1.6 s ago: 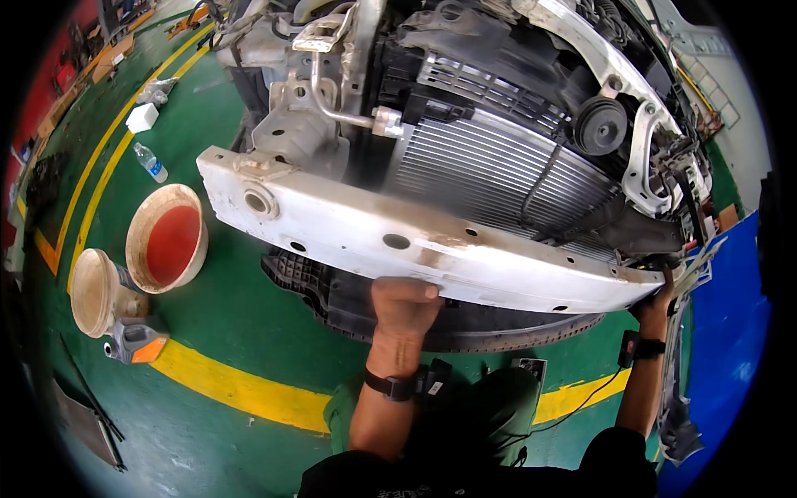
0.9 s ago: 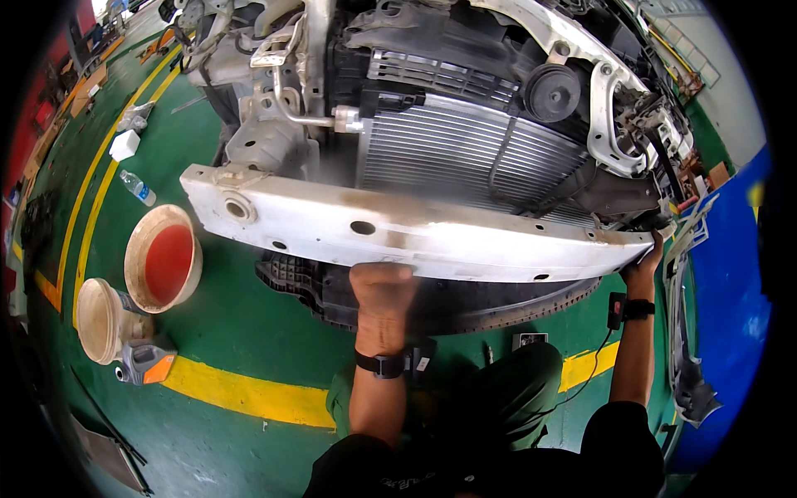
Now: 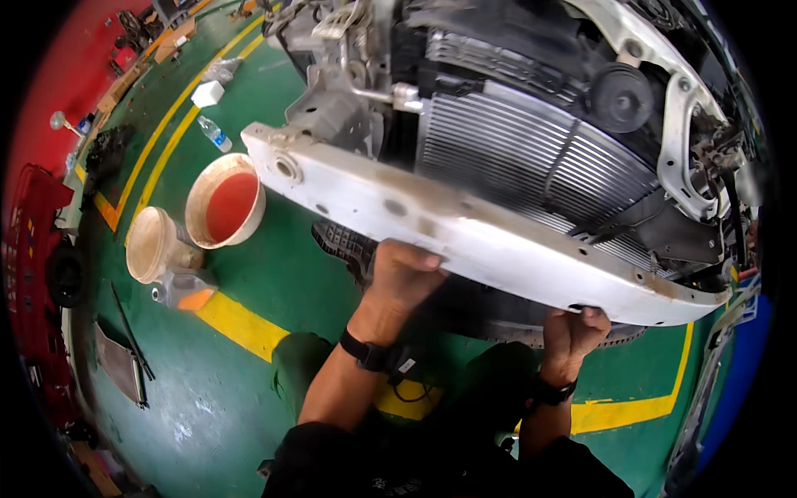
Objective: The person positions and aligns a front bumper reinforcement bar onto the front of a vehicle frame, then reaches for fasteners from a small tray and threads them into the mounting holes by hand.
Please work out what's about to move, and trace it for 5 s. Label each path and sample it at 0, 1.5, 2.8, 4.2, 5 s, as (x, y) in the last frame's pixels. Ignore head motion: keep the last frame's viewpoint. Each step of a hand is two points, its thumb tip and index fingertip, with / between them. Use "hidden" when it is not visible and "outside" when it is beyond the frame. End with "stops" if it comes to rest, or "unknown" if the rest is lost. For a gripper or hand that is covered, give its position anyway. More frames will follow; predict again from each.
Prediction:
white metal bumper reinforcement bar: (473, 240) (663, 148) (488, 240) (460, 242) (470, 236)
left hand: (431, 262)/(442, 210) (498, 279)/(513, 253) (455, 278)/(459, 241) (435, 275)/(437, 217) (440, 276)/(451, 222)
right hand: (584, 316)/(594, 273) (666, 316)/(667, 305) (507, 291)/(506, 241) (478, 298)/(483, 248) (486, 290)/(492, 245)

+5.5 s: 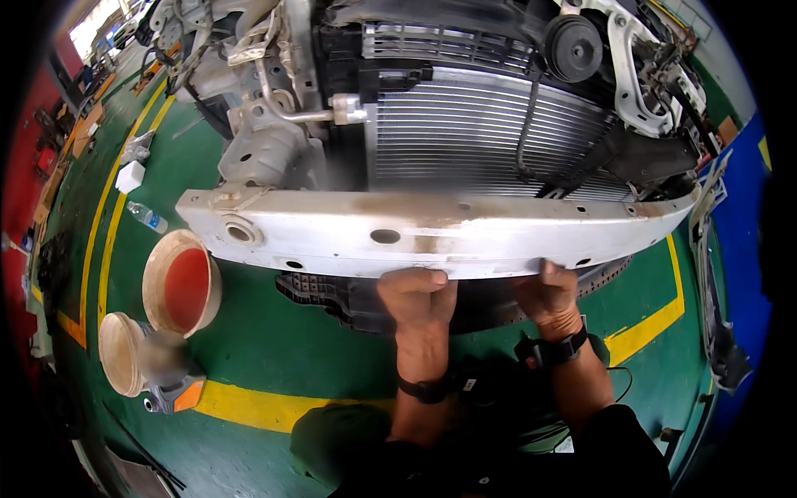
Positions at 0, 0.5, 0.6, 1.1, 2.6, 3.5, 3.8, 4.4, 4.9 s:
white metal bumper reinforcement bar: (455, 237) (563, 223) (594, 231) (591, 214) (443, 205) (450, 204) (451, 204) (458, 207) (446, 207)
left hand: (437, 283)/(422, 218) (388, 255)/(378, 193) (390, 253)/(392, 204) (344, 251)/(337, 201) (413, 239)/(390, 171) (421, 242)/(408, 180) (424, 241)/(413, 183) (426, 241)/(415, 184) (414, 236)/(403, 180)
right hand: (550, 265)/(527, 233) (679, 219)/(655, 201) (681, 221)/(658, 203) (656, 221)/(640, 199) (665, 224)/(653, 206) (668, 227)/(656, 210) (668, 230)/(659, 212) (662, 220)/(650, 205) (661, 220)/(648, 203)

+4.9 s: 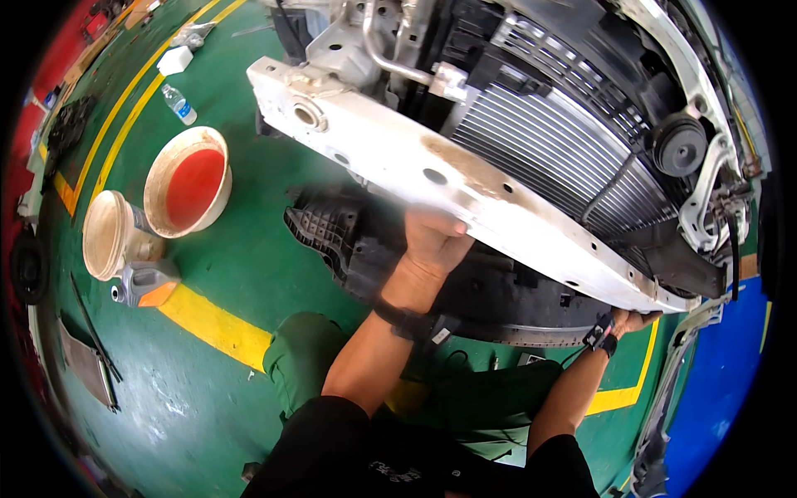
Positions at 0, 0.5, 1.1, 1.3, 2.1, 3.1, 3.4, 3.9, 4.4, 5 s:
white metal bumper reinforcement bar: (486, 209) (578, 260) (602, 239) (601, 233) (594, 239) (604, 240) (540, 188) (535, 237) (547, 251) (497, 203)
left hand: (461, 230)/(469, 171) (412, 169)/(416, 148) (518, 175)/(504, 150) (522, 178)/(503, 152) (490, 175)/(460, 150) (522, 187)/(464, 141) (519, 198)/(456, 145) (488, 192)/(450, 166) (495, 214)/(479, 194) (555, 225)/(502, 220)
right hand: (661, 311)/(657, 290) (640, 295)/(636, 267) (631, 272)/(620, 237) (632, 274)/(619, 236) (639, 284)/(617, 245) (650, 290)/(645, 261) (612, 314)/(599, 304) (514, 364)/(514, 360) (561, 357)/(564, 353) (628, 268)/(649, 249)

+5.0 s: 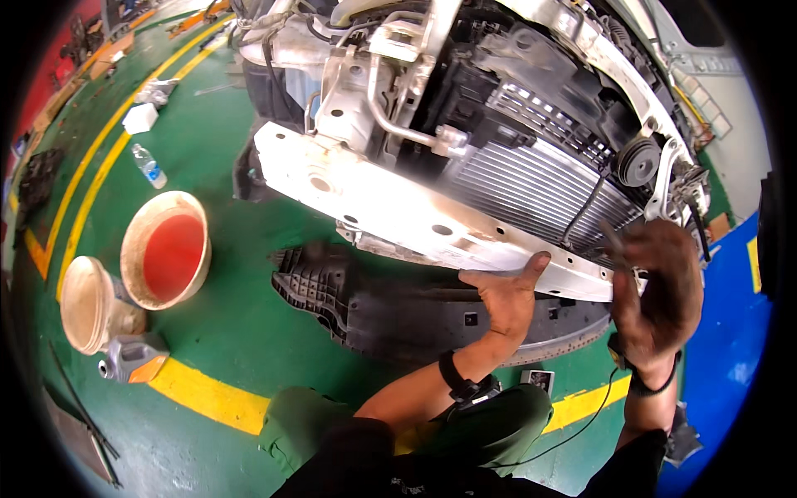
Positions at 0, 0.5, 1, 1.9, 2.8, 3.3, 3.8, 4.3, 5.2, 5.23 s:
white metal bumper reinforcement bar: (479, 243) (469, 225) (475, 220) (484, 226) (480, 221) (487, 220) stops
small metal bolt: (611, 240) (341, 85) (368, 88) (369, 79) (360, 69) hidden hidden hidden hidden hidden
left hand: (537, 252)/(485, 257) (571, 270)/(492, 276) (565, 267)/(521, 262) (582, 270)/(521, 266) (589, 270)/(501, 279) (585, 269)/(505, 286) (583, 266)/(511, 277) (585, 266)/(509, 284) (581, 261)/(518, 273) (581, 261)/(517, 273)
right hand: (618, 273)/(632, 253) (362, 90)/(347, 76) (379, 90)/(371, 79) (376, 84)/(370, 72) (378, 77)/(374, 66) (384, 73)/(384, 65) stops

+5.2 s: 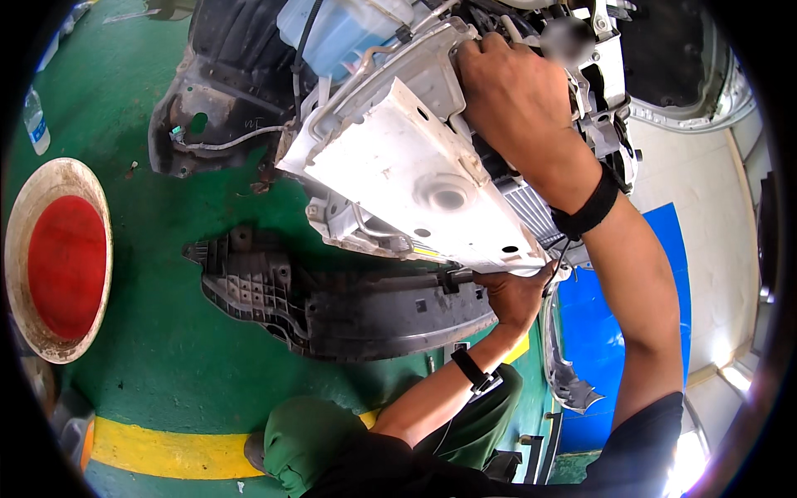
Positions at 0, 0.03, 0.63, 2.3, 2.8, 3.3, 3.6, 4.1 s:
white metal bumper reinforcement bar: (463, 218) (463, 218) (483, 214) (471, 217) (421, 217) (462, 253) (456, 251) (448, 255)
left hand: (553, 263)/(488, 267) (552, 263)/(488, 267) (559, 263)/(498, 262) (553, 266)/(480, 270) (497, 264)/(500, 251) (531, 270)/(507, 267) (531, 266)/(487, 252) (472, 282)/(460, 282)
right hand: (483, 73)/(482, 66) (483, 73)/(481, 66) (493, 78)/(490, 73) (475, 73)/(480, 71) (486, 151)/(493, 149) (533, 295)/(515, 286) (522, 285)/(505, 261) (517, 284)/(499, 255)

